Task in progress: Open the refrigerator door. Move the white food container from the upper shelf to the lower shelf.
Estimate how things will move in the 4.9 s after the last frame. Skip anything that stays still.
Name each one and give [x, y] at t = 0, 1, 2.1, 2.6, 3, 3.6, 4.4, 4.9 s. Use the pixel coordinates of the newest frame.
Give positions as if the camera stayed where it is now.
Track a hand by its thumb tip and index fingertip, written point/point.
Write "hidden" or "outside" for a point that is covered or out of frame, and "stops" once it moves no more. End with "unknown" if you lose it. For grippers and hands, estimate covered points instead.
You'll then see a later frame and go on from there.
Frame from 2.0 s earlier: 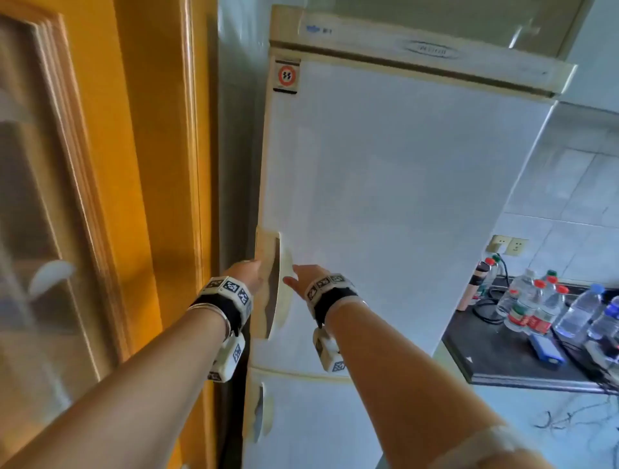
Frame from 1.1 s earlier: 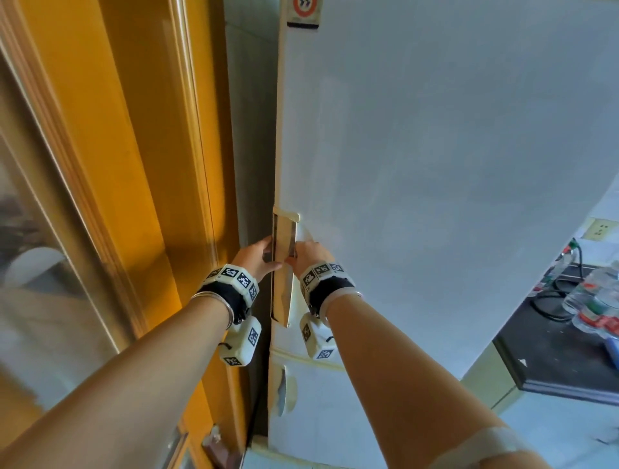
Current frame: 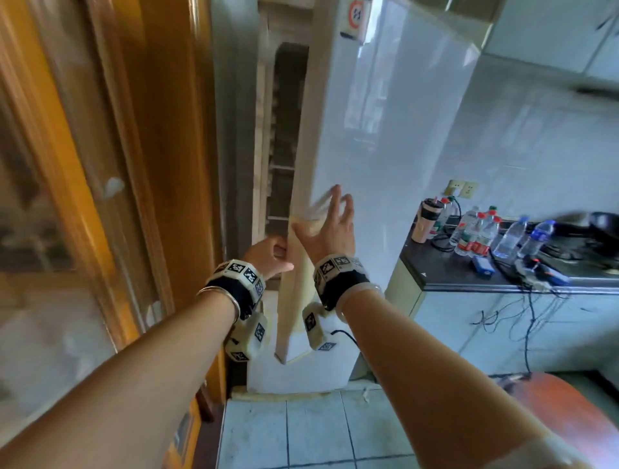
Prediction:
white refrigerator door: [372, 174] [517, 231] [561, 219] [508, 210] stops
left hand: [294, 267]/[290, 250] [395, 301]/[391, 282] [374, 304]/[378, 285] [304, 285]/[310, 274] [314, 224]/[315, 217] [309, 156]/[306, 142] [297, 146]/[294, 146] [300, 147]/[302, 148]
right hand: [295, 225]/[337, 186] [540, 297]/[558, 287] [474, 285]/[489, 256] [359, 291]/[363, 290] [348, 233]/[353, 233] [345, 161]/[348, 157] [347, 152]/[349, 157] [350, 151]/[357, 151]

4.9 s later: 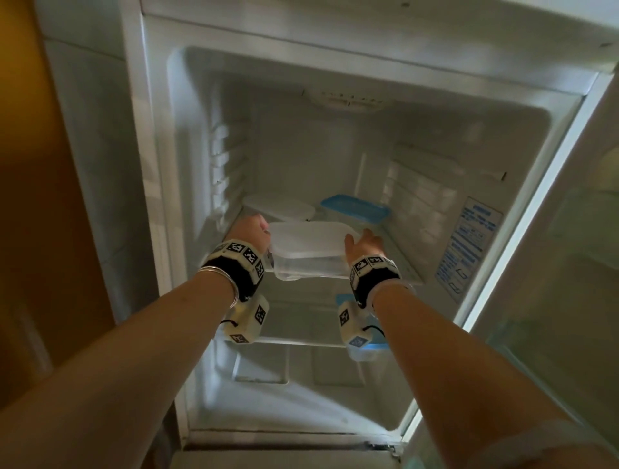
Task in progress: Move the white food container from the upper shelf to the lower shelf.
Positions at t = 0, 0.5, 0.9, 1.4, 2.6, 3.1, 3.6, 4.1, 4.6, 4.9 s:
white container with purple label: [309, 249] [316, 248] [312, 254] [320, 260] [272, 361] [271, 316] [267, 304] [266, 302] [261, 300] [261, 303]
left hand: [264, 232]/[268, 232] [281, 228]/[270, 220] [280, 231]/[273, 236] [287, 240]/[282, 249] [229, 338]/[222, 366] [232, 312]/[233, 314] [235, 304]/[237, 302] [237, 303]/[241, 292] [232, 305]/[236, 296] [236, 304]/[236, 295]
right hand: [351, 239]/[365, 234] [352, 239]/[371, 243] [348, 239]/[370, 243] [341, 251]/[358, 253] [316, 347]/[322, 341] [302, 314]/[306, 304] [285, 306]/[291, 296] [275, 311]/[288, 295] [272, 307]/[286, 293] [278, 307]/[290, 294]

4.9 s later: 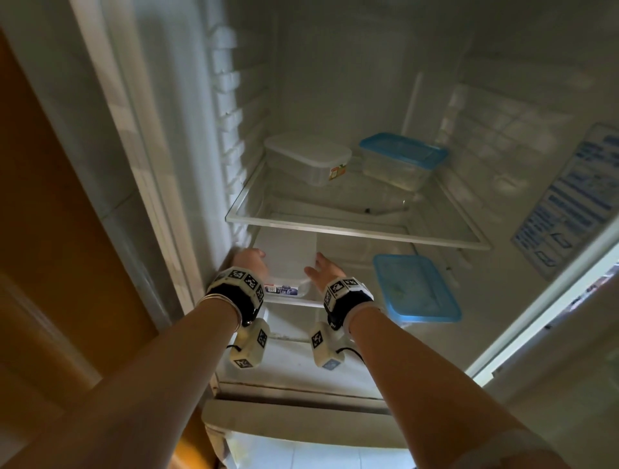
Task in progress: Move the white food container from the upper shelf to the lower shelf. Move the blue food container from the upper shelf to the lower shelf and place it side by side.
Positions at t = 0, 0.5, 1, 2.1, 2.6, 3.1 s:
white container with orange label: [308, 159] [308, 159] [308, 159] [317, 162] [308, 176] [309, 180]
left hand: [258, 263]/[260, 252] [267, 266]/[269, 253] [286, 201]/[281, 197] [301, 166]/[292, 155] [289, 170]/[281, 165] [299, 165]/[293, 161]
right hand: [306, 267]/[319, 252] [317, 274]/[329, 262] [326, 211]/[344, 219] [327, 144]/[344, 145] [319, 173]/[330, 177] [356, 160]/[361, 165]

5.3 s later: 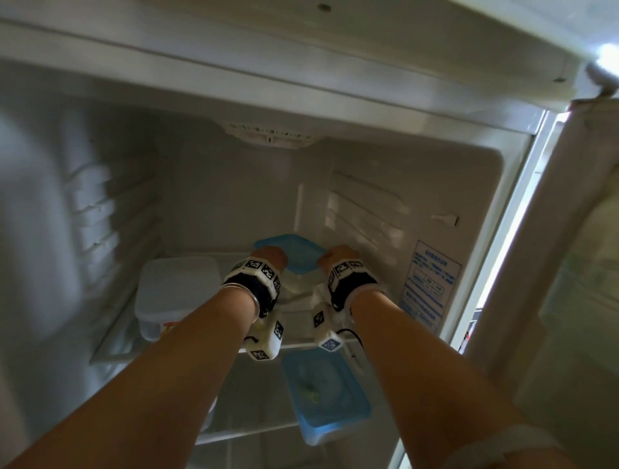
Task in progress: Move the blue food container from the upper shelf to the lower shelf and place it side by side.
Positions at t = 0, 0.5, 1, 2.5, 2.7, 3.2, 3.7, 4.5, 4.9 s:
white container with orange label: [177, 295] [177, 295] [177, 295] [177, 295] [183, 298] [167, 315] [177, 415] [177, 437] [180, 380]
blue-lidded food container: [295, 259] [296, 259] [297, 269] [299, 287] stops
left hand: [280, 258]/[277, 256] [280, 259]/[277, 259] [277, 271]/[269, 260] [174, 291]/[163, 283] [176, 298]/[149, 287] [158, 312]/[127, 299] [168, 407]/[137, 368] [161, 442]/[137, 406] [151, 382]/[140, 368]

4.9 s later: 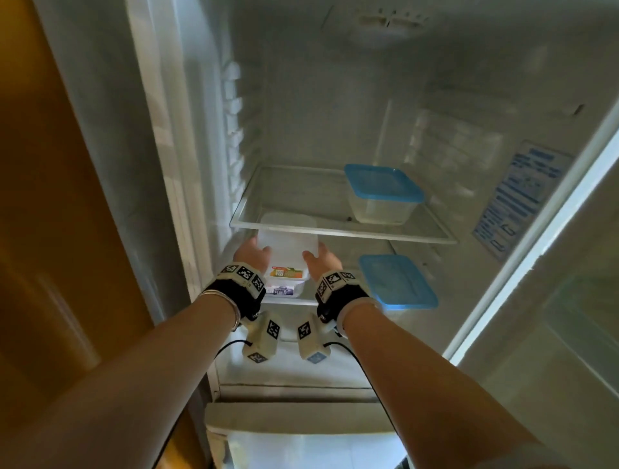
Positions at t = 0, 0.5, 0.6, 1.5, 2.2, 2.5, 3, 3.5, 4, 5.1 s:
blue-lidded food container: [383, 193] [383, 193] [383, 193] [383, 193] [383, 193] [383, 193] [378, 191] [380, 198] [383, 222] [342, 290]
left hand: [266, 247]/[256, 240] [256, 246]/[246, 233] [255, 247]/[245, 234] [264, 246]/[266, 250] [315, 241]/[310, 242] [339, 214]/[329, 205] [364, 180]/[349, 190] [359, 192]/[359, 205] [360, 213]/[351, 224] [315, 289]/[308, 293]
right hand: [307, 251]/[315, 245] [293, 249]/[309, 240] [291, 250]/[309, 240] [298, 248]/[314, 244] [340, 243]/[345, 244] [382, 207]/[381, 211] [408, 213]/[418, 184] [413, 201]/[406, 204] [435, 226]/[430, 227] [383, 296]/[377, 296]

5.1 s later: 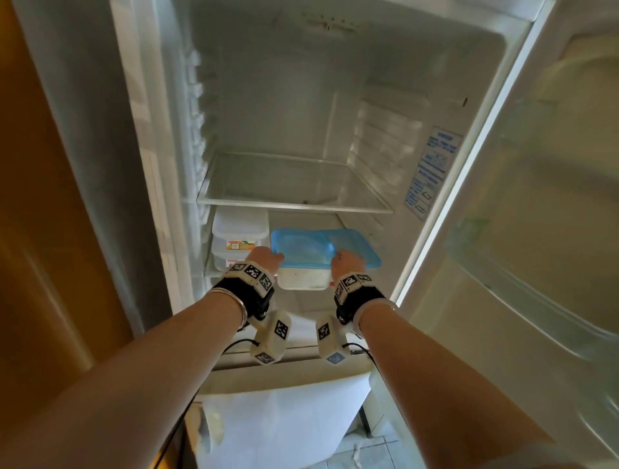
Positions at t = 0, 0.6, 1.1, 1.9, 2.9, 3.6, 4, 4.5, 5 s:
blue-lidded food container: [303, 257] [298, 252] [295, 252] [293, 246] [293, 239] stops
blue-lidded food container: [355, 249] [355, 249] [355, 249] [355, 249] [355, 249] [347, 240] [350, 240] [346, 238] [347, 235]
left hand: [279, 256]/[273, 262] [275, 255]/[275, 260] [272, 252]/[273, 256] [273, 258]/[276, 243] [272, 252]/[278, 245] [327, 259]/[324, 250] [327, 259]/[327, 248] [306, 246]/[308, 241] [304, 249]/[308, 243]
right hand: [337, 257]/[332, 260] [326, 249]/[330, 250] [303, 251]/[314, 248] [304, 263]/[307, 250] [305, 255]/[302, 249] [361, 254]/[367, 252] [355, 259]/[362, 253] [349, 254]/[354, 249] [348, 253]/[353, 245]

